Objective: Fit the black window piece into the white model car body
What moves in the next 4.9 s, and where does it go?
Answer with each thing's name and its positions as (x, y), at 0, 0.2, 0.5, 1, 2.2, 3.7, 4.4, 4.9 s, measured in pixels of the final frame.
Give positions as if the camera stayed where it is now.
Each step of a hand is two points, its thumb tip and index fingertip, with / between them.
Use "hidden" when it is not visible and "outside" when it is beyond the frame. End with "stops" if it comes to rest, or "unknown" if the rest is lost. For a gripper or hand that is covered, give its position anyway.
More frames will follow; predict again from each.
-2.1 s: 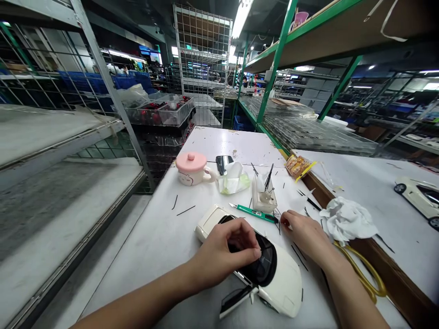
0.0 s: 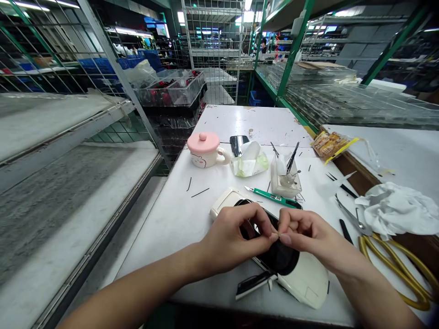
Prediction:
thin black trim strip: (279, 235) (279, 236) (280, 237) (270, 231) (271, 234) (285, 242) stops
left hand: (280, 239)/(268, 240) (276, 242)/(268, 242) (279, 241)/(265, 243) (266, 237)/(260, 238) (265, 236)/(264, 245) (266, 239)/(268, 242) (254, 249)/(256, 246) (254, 245)/(255, 246)
right hand: (279, 240)/(285, 242) (279, 235)/(284, 242) (279, 236)/(285, 241) (268, 235)/(277, 239) (271, 230)/(276, 238) (294, 241)/(298, 247) (295, 244)/(301, 245) (297, 247)/(301, 248)

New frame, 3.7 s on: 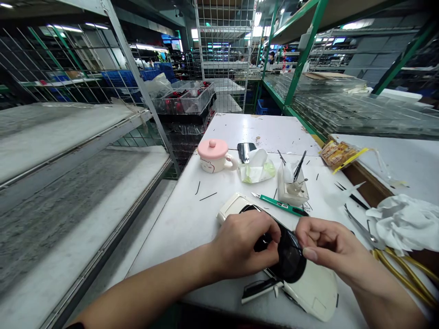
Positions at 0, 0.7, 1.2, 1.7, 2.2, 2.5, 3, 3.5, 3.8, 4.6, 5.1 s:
thin black trim strip: (292, 247) (292, 249) (291, 250) (289, 255) (291, 257) (291, 258) (292, 260) (264, 249) (258, 258) (262, 264) (265, 268)
left hand: (273, 243)/(275, 245) (261, 252)/(263, 250) (260, 249)/(261, 249) (248, 249)/(253, 250) (254, 249)/(258, 252) (251, 245)/(252, 250) (256, 245)/(260, 252) (257, 249)/(255, 248) (254, 251)/(260, 241) (261, 250)/(263, 239) (263, 253)/(263, 236)
right hand: (300, 244)/(304, 253) (301, 248)/(308, 251) (303, 251)/(308, 254) (303, 261)/(306, 263) (306, 264)/(307, 266) (304, 264)/(306, 266) (307, 270)/(309, 271) (267, 247)/(262, 244) (269, 253)/(270, 263) (278, 277)/(266, 273) (287, 289)/(269, 283)

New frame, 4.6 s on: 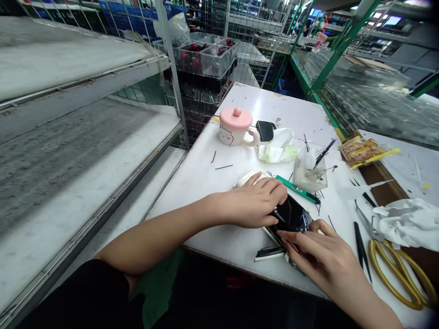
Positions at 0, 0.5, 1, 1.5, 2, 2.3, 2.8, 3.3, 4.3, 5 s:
thin black trim strip: (274, 231) (276, 235) (277, 234) (277, 235) (276, 234) (274, 234) (272, 234) (272, 234) (291, 235) (288, 230)
left hand: (276, 220)/(278, 210) (275, 223)/(278, 209) (281, 225)/(279, 207) (280, 225)/(279, 208) (278, 223)/(279, 207) (275, 220)/(279, 208) (271, 218)/(283, 203) (274, 219)/(281, 206) (291, 226)/(288, 232) (282, 221)/(285, 222)
right hand: (289, 244)/(278, 238) (294, 254)/(278, 247) (301, 251)/(286, 241) (299, 251)/(287, 244) (297, 251)/(282, 242) (292, 244)/(280, 240) (294, 240)/(277, 232) (290, 242)/(279, 235) (310, 248)/(291, 236) (296, 243)/(289, 230)

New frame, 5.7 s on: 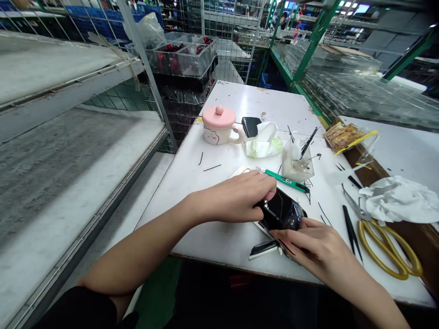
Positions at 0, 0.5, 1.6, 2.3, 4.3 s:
yellow-handled scissors: (372, 228) (372, 228) (372, 228) (372, 228) (338, 263)
thin black trim strip: (266, 228) (264, 225) (264, 227) (296, 221) (298, 206)
left hand: (254, 206)/(265, 205) (255, 204)/(264, 204) (259, 213)/(265, 211) (275, 226)/(272, 220) (275, 213)/(266, 201)
right hand: (284, 238)/(273, 238) (280, 231)/(278, 238) (282, 226)/(273, 231) (283, 222)/(276, 228) (327, 271)/(331, 253)

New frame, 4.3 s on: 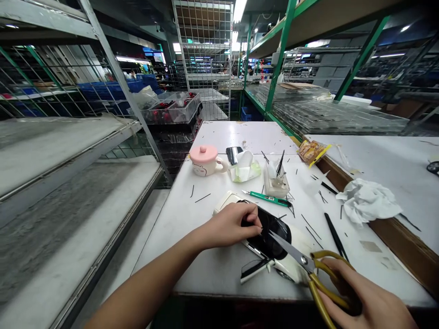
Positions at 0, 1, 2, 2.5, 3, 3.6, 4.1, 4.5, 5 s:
yellow-handled scissors: (318, 271) (302, 261) hidden hidden (363, 243) (358, 241) stops
thin black trim strip: (274, 222) (269, 220) (294, 262) (294, 262) (294, 262) (299, 264) (302, 262) (313, 245) (321, 245)
right hand: (320, 285)/(321, 265) (307, 279)/(309, 259) unknown

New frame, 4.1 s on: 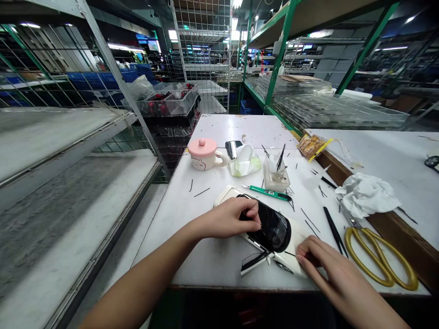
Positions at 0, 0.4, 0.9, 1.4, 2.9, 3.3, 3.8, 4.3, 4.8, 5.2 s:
black tweezers: (335, 230) (335, 230) (335, 230) (335, 230) (367, 234) (346, 232) (340, 230) (341, 236) (355, 248) (353, 259)
thin black trim strip: (302, 255) (312, 238) (320, 238) stops
right hand: (300, 257)/(299, 265) (320, 249)/(321, 248) (331, 236)/(332, 233) (336, 236)/(341, 239) (343, 232)/(347, 224) (327, 230)/(336, 232) (319, 229)/(324, 232) (316, 235)/(314, 233) (325, 234)/(326, 232) (325, 234)/(330, 228)

